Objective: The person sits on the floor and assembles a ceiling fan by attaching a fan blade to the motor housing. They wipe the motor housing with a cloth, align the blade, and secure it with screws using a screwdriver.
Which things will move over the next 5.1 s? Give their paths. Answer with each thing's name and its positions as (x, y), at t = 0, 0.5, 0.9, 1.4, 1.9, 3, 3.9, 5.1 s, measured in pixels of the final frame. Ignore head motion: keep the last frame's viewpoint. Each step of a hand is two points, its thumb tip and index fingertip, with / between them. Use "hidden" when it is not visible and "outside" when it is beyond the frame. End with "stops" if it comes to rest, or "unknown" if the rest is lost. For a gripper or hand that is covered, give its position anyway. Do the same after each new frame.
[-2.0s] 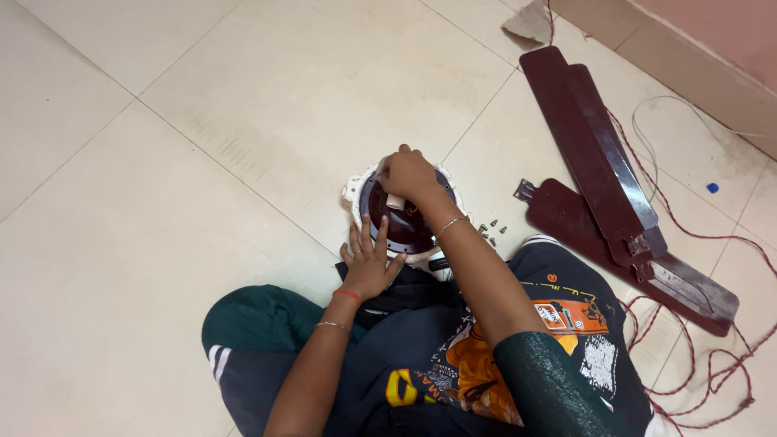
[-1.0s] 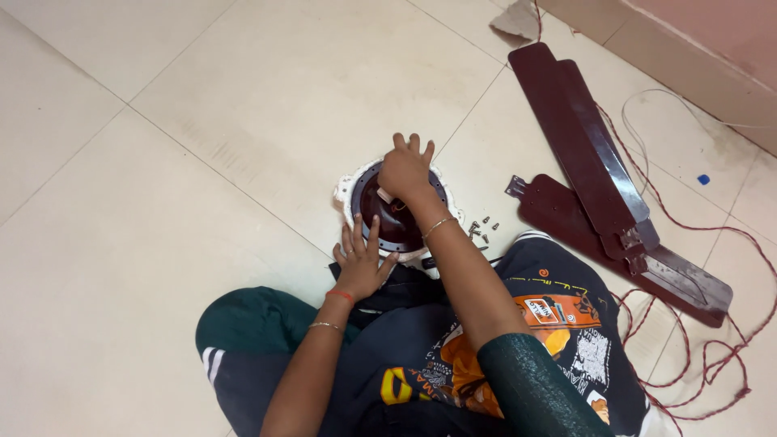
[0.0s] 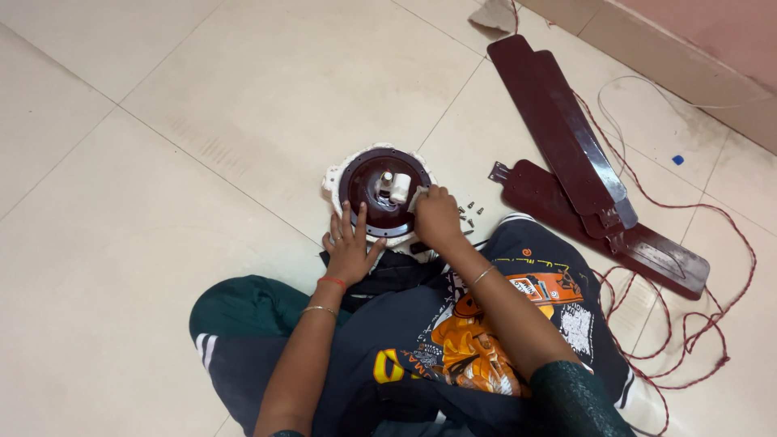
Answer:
grey wiping cloth: (418, 198) (374, 224) (363, 224) (350, 208) (367, 228) (374, 227) (349, 169) (362, 220)
left hand: (384, 242)/(364, 207) (375, 243)/(363, 203) (370, 225)/(361, 200) (351, 229)/(352, 204) (405, 252)/(387, 232) (395, 250)/(394, 238) (363, 182)/(359, 169) (335, 215)/(357, 209)
right hand: (422, 215)/(424, 207) (379, 235)/(383, 231) (374, 217)/(366, 209) (412, 191)/(414, 174) (411, 198)/(415, 176) (412, 194)/(418, 174) (409, 193)/(415, 178) (371, 228)/(368, 200)

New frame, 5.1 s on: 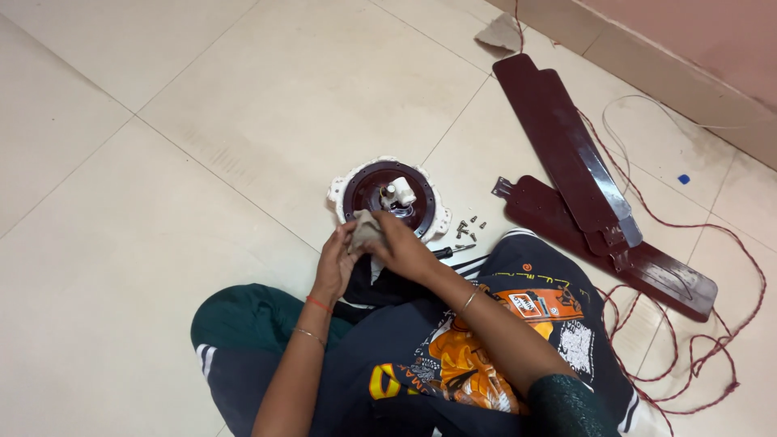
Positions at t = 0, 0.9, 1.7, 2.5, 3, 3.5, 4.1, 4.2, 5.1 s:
grey wiping cloth: (364, 232) (420, 187) (363, 179) (385, 169) (379, 166) (358, 187) (367, 175) (360, 191) (375, 170)
left hand: (338, 227)/(360, 221) (390, 257)/(361, 220) stops
right hand: (373, 241)/(370, 213) (429, 168)/(416, 180) (360, 194)/(362, 194) (370, 189)/(384, 173) (366, 186)/(372, 180) (376, 202)/(356, 201) (375, 191)/(359, 188) (378, 195)/(353, 198) (373, 190)/(362, 178)

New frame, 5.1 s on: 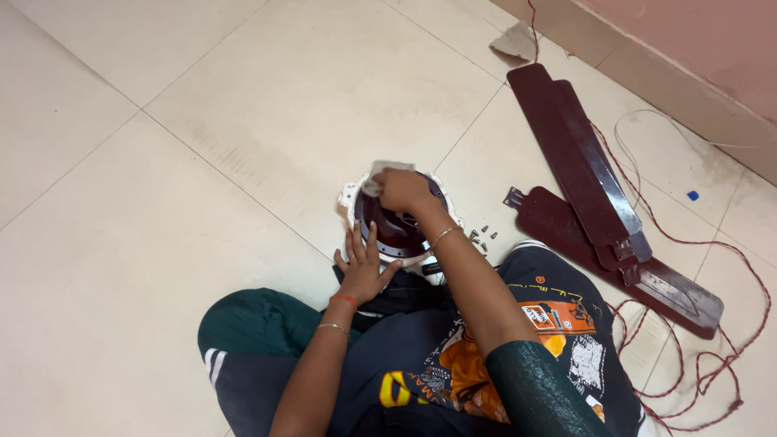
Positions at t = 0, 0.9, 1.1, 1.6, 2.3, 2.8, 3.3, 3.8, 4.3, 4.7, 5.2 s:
grey wiping cloth: (386, 174) (406, 173) (384, 177) (402, 171) (406, 172) (404, 170) (431, 193) (409, 263) (401, 317) stops
right hand: (384, 194)/(373, 182) (379, 193)/(397, 183) (383, 195)/(372, 184) (377, 203)/(405, 173) (383, 189)/(388, 172) (397, 181)/(402, 181) (430, 198)/(433, 191) (413, 270)/(413, 269) (511, 213)/(523, 205) (573, 213)/(589, 223) (567, 222)/(609, 217)

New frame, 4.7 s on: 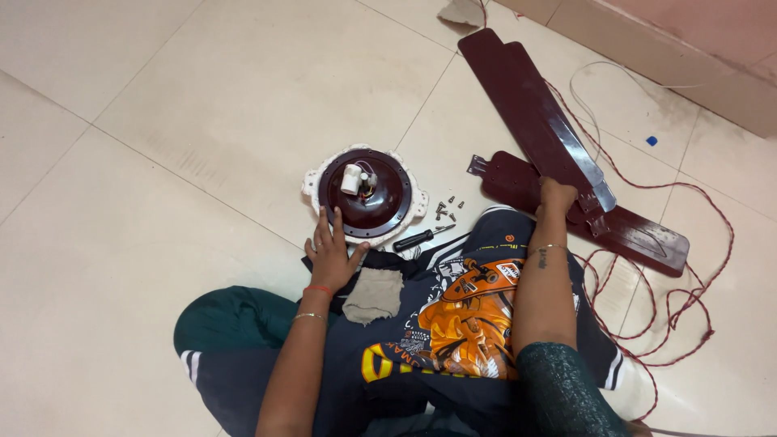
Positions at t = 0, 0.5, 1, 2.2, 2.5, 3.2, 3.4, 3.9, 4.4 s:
maroon fan blade: (524, 125) (526, 121) (527, 123) (525, 120) (522, 115) (516, 112) (514, 106) (508, 115) (401, 119)
left hand: (367, 244)/(337, 209) (367, 243)/(337, 208) (368, 243)/(338, 210) (368, 243)/(338, 210) (367, 242)/(337, 208) (367, 242)/(337, 208) (368, 242)/(338, 207) (368, 240)/(338, 206) (349, 224)/(332, 204)
right hand: (539, 176)/(556, 184) (535, 186)/(575, 177) (540, 184)/(567, 167) (526, 183)/(560, 171) (537, 177)/(594, 171) (554, 182)/(580, 186) (559, 173)/(583, 178) (573, 170)/(573, 179) (500, 143)/(508, 151)

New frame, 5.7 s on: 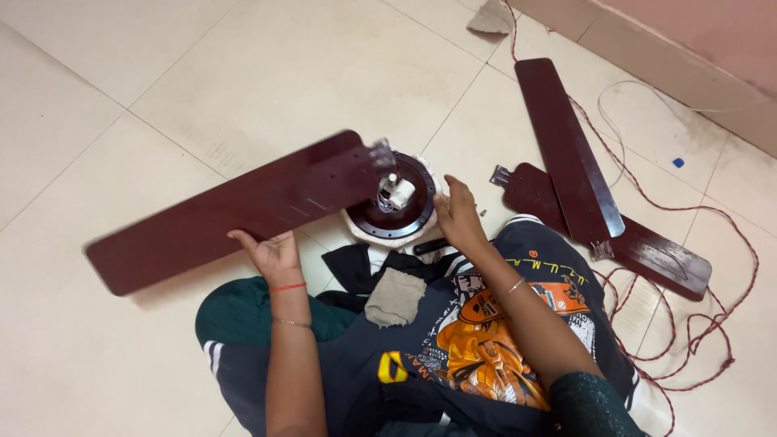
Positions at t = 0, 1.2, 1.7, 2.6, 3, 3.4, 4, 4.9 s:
maroon fan blade: (237, 214) (255, 222) (257, 216) (204, 228) (230, 236) (231, 239) (231, 206) (226, 210)
left hand: (229, 234)/(245, 208) (237, 241)/(260, 216) (238, 238)/(254, 213) (205, 241)/(223, 217) (216, 249)/(233, 243) (292, 229)/(301, 224) (302, 221)/(295, 222) (299, 227)/(296, 228)
right hand: (437, 194)/(448, 175) (394, 211)/(428, 164) (341, 239)/(331, 220) (380, 255)/(360, 223) (365, 257)/(342, 220) (367, 266)/(338, 232) (370, 264)/(345, 239) (494, 211)/(483, 198)

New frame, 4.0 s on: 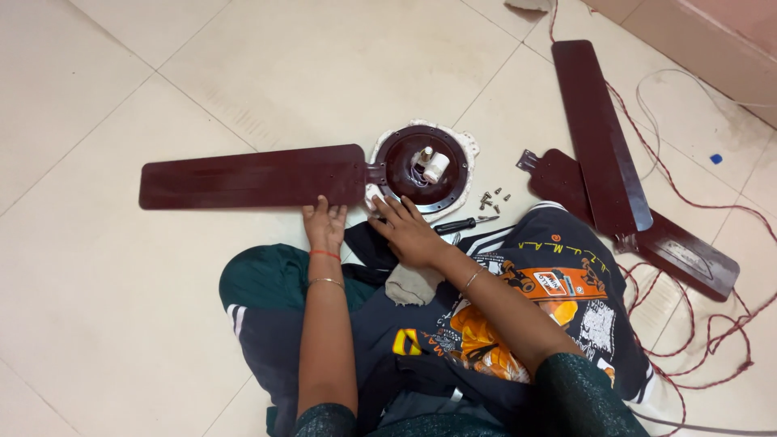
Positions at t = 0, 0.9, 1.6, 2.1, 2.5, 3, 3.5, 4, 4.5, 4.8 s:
small metal screw: (498, 191) (498, 191) (498, 173) (396, 187) (386, 161) (380, 157) stops
left hand: (325, 196)/(317, 197) (321, 203)/(319, 203) (314, 201)/(306, 204) (335, 190)/(291, 196) (337, 196)/(331, 196) (337, 196)/(325, 188) stops
right hand: (393, 244)/(369, 217) (522, 197)/(511, 183) (499, 175)/(496, 170) (399, 198)/(395, 188) (389, 180)/(382, 165) (384, 154)/(383, 150) (384, 156)/(383, 155) stops

